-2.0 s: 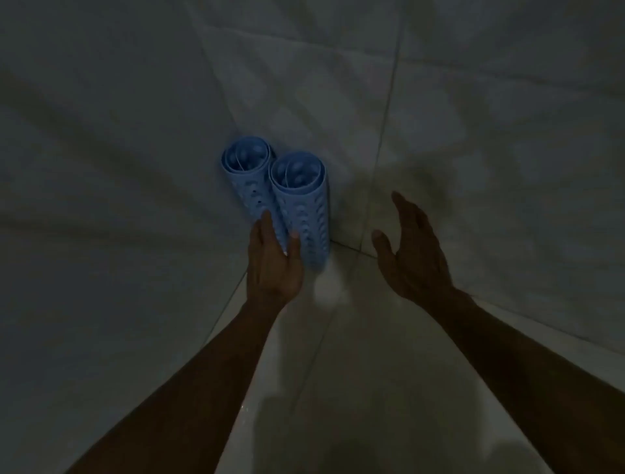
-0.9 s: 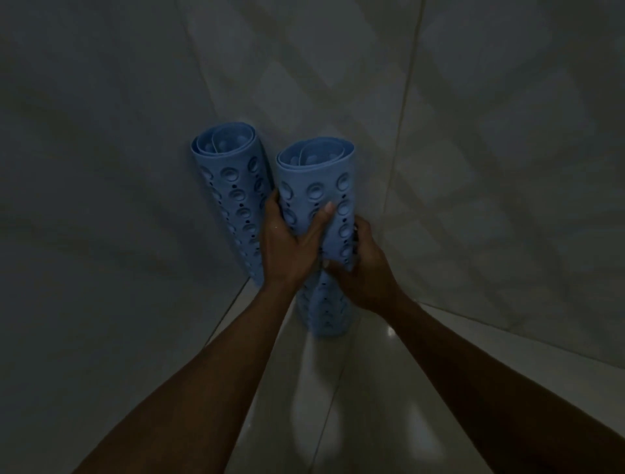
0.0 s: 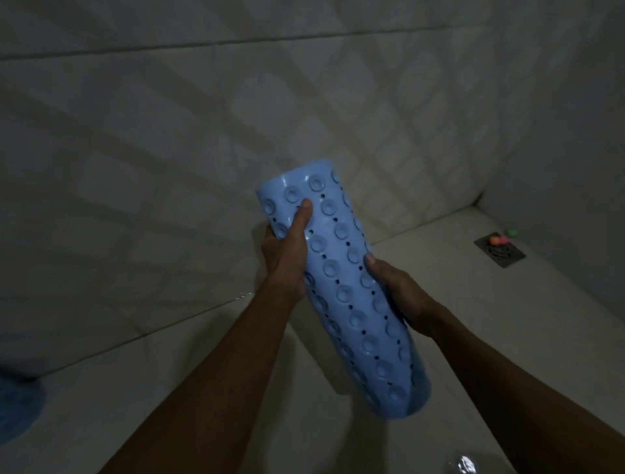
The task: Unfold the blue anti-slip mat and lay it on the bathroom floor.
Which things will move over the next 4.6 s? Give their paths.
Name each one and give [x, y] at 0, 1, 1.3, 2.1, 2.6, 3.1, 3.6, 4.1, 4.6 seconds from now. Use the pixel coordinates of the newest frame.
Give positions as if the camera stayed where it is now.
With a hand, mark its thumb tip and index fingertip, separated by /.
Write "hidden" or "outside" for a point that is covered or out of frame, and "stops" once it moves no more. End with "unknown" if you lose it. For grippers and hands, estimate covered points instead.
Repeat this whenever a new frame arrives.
blue anti-slip mat: [344, 288] [461, 301] [465, 295] [450, 304] [437, 317] [427, 324] [412, 327] [413, 332] [398, 342]
left hand: [314, 205]/[304, 211] [436, 261]/[418, 260] [453, 262]/[442, 263] [446, 277]/[416, 285] [410, 301]/[387, 309] [398, 328]/[378, 338] [370, 352]/[357, 356] [358, 350]/[344, 357] [326, 368]/[302, 375]
right hand: [365, 253]/[346, 262] [457, 265]/[447, 272] [470, 260]/[458, 270] [452, 277]/[448, 276] [421, 303]/[416, 284] [392, 324]/[383, 301] [371, 326]/[369, 300] [352, 334]/[345, 313] [330, 349]/[323, 330]

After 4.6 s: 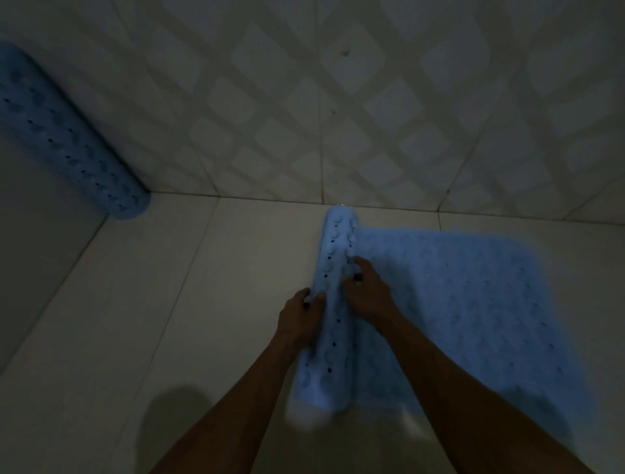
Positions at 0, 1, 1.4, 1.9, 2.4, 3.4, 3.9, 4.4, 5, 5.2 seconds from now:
blue anti-slip mat: [430, 318] [374, 305] [378, 310] [389, 313] stops
left hand: [331, 290]/[311, 289] [242, 306]/[244, 301] [242, 323]/[230, 290] [284, 258]/[277, 235] [291, 262]/[288, 239] [289, 279]/[281, 257] [293, 329]/[281, 299] [301, 329]/[289, 302] [445, 342]/[434, 307] [459, 339]/[448, 304]
right hand: [346, 278]/[352, 260] [260, 272]/[262, 247] [275, 281]/[275, 267] [317, 255]/[317, 233] [308, 266]/[319, 239] [308, 279]/[320, 254] [311, 339]/[323, 306] [329, 342]/[334, 310] [486, 337]/[509, 321] [485, 335]/[506, 315]

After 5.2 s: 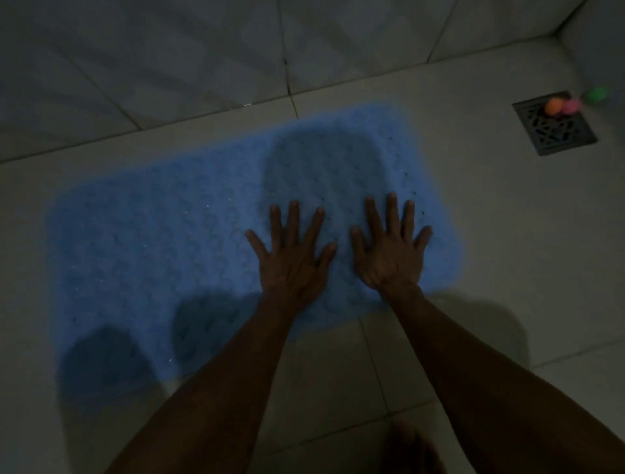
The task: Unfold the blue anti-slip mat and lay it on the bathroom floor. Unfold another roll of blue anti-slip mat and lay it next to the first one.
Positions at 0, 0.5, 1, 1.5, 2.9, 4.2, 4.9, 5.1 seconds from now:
left hand: [332, 243]/[316, 207] [333, 248]/[317, 211] [315, 199]/[301, 171] [312, 179]/[300, 147] [190, 209]/[173, 172] outside outside unknown
right hand: [357, 228]/[376, 197] [358, 232]/[378, 201] [340, 192]/[357, 163] [330, 164]/[349, 137] [239, 198]/[252, 170] outside outside outside

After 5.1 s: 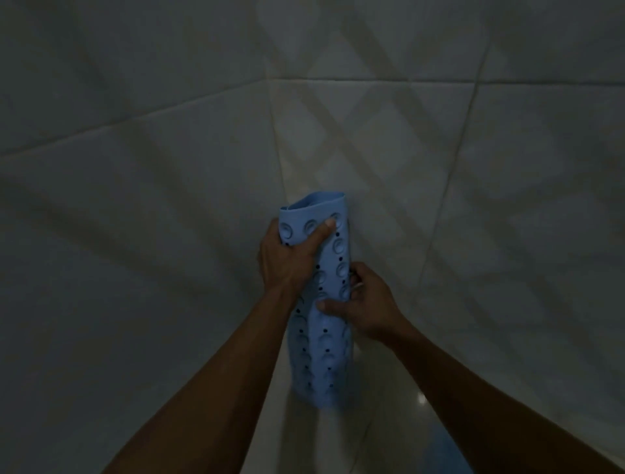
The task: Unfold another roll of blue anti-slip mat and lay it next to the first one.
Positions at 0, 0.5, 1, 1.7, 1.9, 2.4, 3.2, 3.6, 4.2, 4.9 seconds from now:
blue anti-slip mat: [319, 298] [496, 365] outside hidden hidden hidden hidden hidden hidden hidden
left hand: [333, 223]/[308, 216] [550, 285]/[513, 269] outside unknown
right hand: [322, 310]/[337, 282] [532, 404]/[579, 342] outside unknown

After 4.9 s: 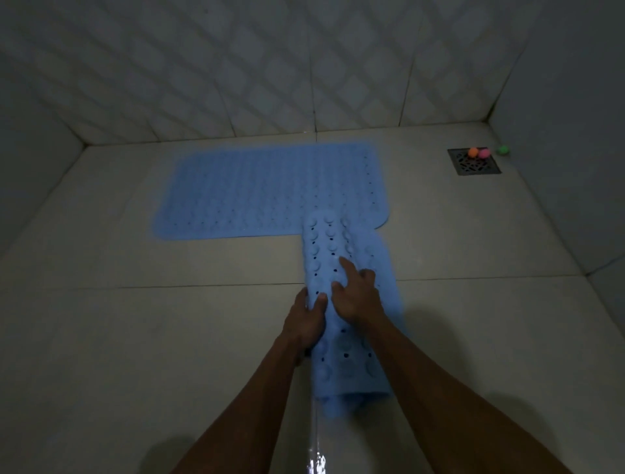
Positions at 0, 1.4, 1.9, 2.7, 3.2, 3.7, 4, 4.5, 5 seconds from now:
blue anti-slip mat: [347, 313] [301, 319] [285, 317] [269, 308] [258, 309] [253, 312] stops
left hand: [329, 285]/[313, 284] [231, 303]/[247, 317] [201, 292]/[202, 293] [168, 300]/[151, 287] [128, 295]/[107, 274] [182, 292]/[162, 275] [186, 287]/[167, 270] [185, 280]/[173, 257] [185, 280]/[175, 259]
right hand: [335, 280]/[343, 257] [253, 276]/[283, 255] [219, 275]/[236, 254] [192, 271]/[196, 262] [196, 283]/[204, 267] [211, 284]/[221, 259] [215, 281]/[226, 255] [193, 279]/[200, 254] [200, 278]/[201, 255]

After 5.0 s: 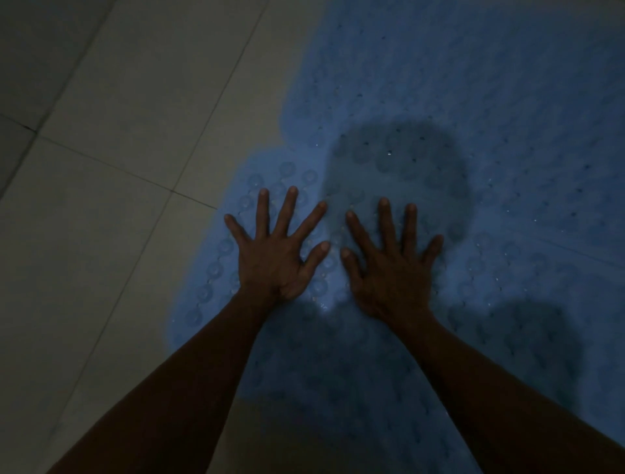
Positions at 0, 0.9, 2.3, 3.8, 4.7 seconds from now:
left hand: [325, 245]/[316, 203] [281, 317]/[257, 276] [507, 416]/[502, 364] [530, 313]/[534, 274] [541, 318]/[546, 276]
right hand: [349, 253]/[358, 214] [313, 353]/[333, 305] [552, 439]/[588, 406] [568, 328]/[608, 295] [575, 331]/[611, 299]

